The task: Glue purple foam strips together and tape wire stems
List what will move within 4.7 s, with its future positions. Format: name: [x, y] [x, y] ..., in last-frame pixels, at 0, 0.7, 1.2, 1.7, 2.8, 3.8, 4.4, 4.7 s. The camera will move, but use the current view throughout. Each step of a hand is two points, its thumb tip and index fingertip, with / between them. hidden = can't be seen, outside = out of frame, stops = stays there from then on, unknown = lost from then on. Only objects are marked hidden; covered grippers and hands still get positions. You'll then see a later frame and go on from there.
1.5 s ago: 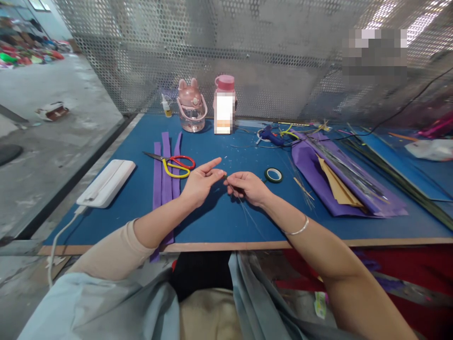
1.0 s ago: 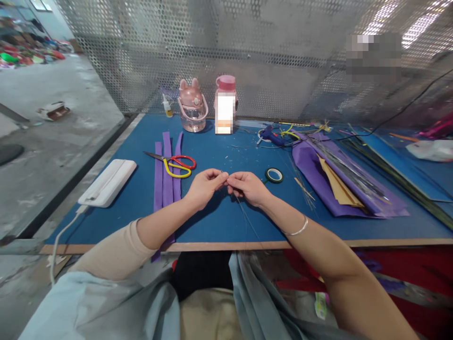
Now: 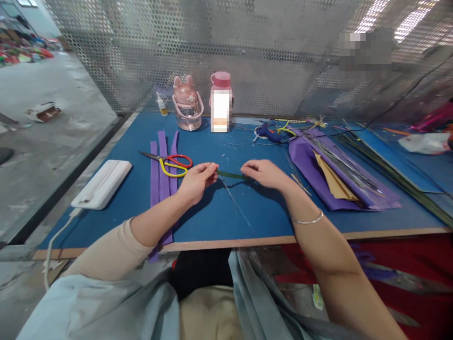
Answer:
dark green floral tape roll: [250, 178] [277, 168] stops
left hand: [221, 165]/[219, 169] [216, 161]/[214, 167] [216, 161]/[215, 166] [225, 171]/[224, 175] [219, 167]/[210, 154] [223, 167]/[219, 171] [223, 167]/[217, 166] [219, 168]/[205, 153]
right hand: [241, 173]/[244, 176] [258, 179]/[254, 179] [248, 185]/[245, 185] [222, 179]/[225, 178] [223, 180]/[223, 186] stops

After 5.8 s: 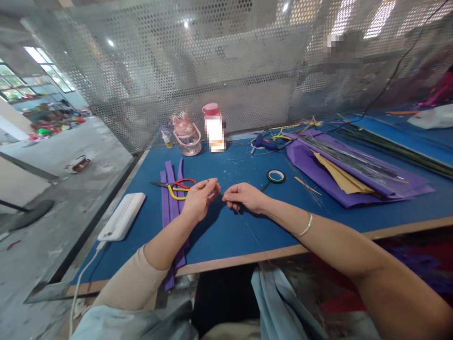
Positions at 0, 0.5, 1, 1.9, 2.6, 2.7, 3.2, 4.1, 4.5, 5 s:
thin wire stem bundle: [234, 205] [237, 211] [230, 205] [224, 201] [222, 197] [225, 199] [225, 197] stops
left hand: [217, 180]/[216, 181] [213, 181]/[205, 169] [207, 175]/[212, 186] [216, 178]/[212, 180] [214, 177]/[214, 185] [215, 176]/[216, 182] [220, 178]/[218, 186] [219, 178]/[217, 187] [216, 177]/[218, 179] [219, 178]/[218, 184]
right hand: [223, 197]/[224, 201] [223, 197]/[224, 203] [221, 197]/[224, 203] [217, 194]/[221, 200] [215, 191]/[217, 197] [216, 190]/[219, 196] [219, 188]/[221, 194] stops

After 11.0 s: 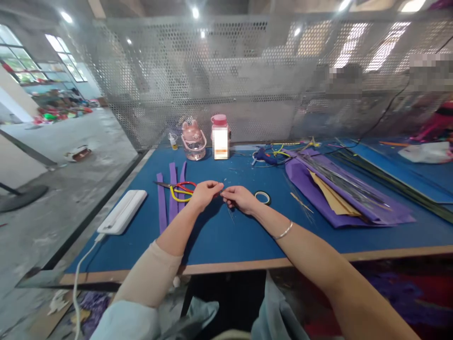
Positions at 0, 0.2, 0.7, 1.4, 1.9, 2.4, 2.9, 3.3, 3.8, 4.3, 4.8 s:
left hand: [227, 183]/[221, 190] [226, 184]/[223, 188] [225, 181]/[224, 183] [224, 181]/[224, 181] [225, 182]/[222, 187] [228, 184]/[222, 188] [225, 181]/[224, 183] [227, 184]/[223, 188] [228, 186]/[225, 187] [224, 184]/[225, 183] [226, 185]/[224, 187]

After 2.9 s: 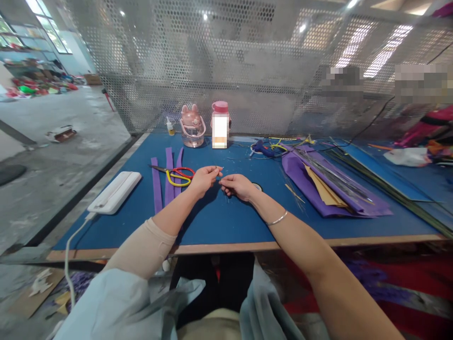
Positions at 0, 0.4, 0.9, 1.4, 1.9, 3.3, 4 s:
thin wire stem bundle: [220, 179] [221, 179] [223, 180] [220, 179] [220, 178] [211, 178] [220, 177]
dark green floral tape roll: [257, 187] [257, 187] [257, 187] hidden hidden [249, 186] [269, 180]
left hand: [224, 168]/[222, 171] [225, 171]/[221, 175] [226, 173]/[223, 175] [223, 171]/[223, 171] [224, 172]/[222, 174] [215, 170]/[212, 172] [223, 173]/[221, 173]
right hand: [218, 183]/[220, 185] [218, 182]/[220, 185] [218, 182]/[222, 185] [218, 184]/[221, 186] [218, 184]/[219, 184] [252, 189]/[245, 182] [219, 181]/[219, 176]

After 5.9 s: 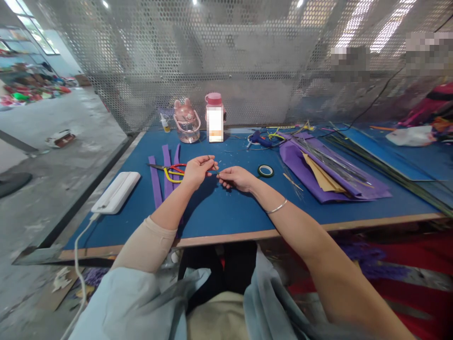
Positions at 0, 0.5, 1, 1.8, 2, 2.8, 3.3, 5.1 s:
thin wire stem bundle: [216, 173] [216, 172] [216, 172] [218, 173] [218, 173] [203, 155] [209, 158] [214, 166]
right hand: [217, 176]/[218, 179] [215, 174]/[218, 177] [217, 178]/[220, 181] [219, 178]/[220, 179] [218, 176]/[220, 178] [188, 162]/[187, 159] unknown

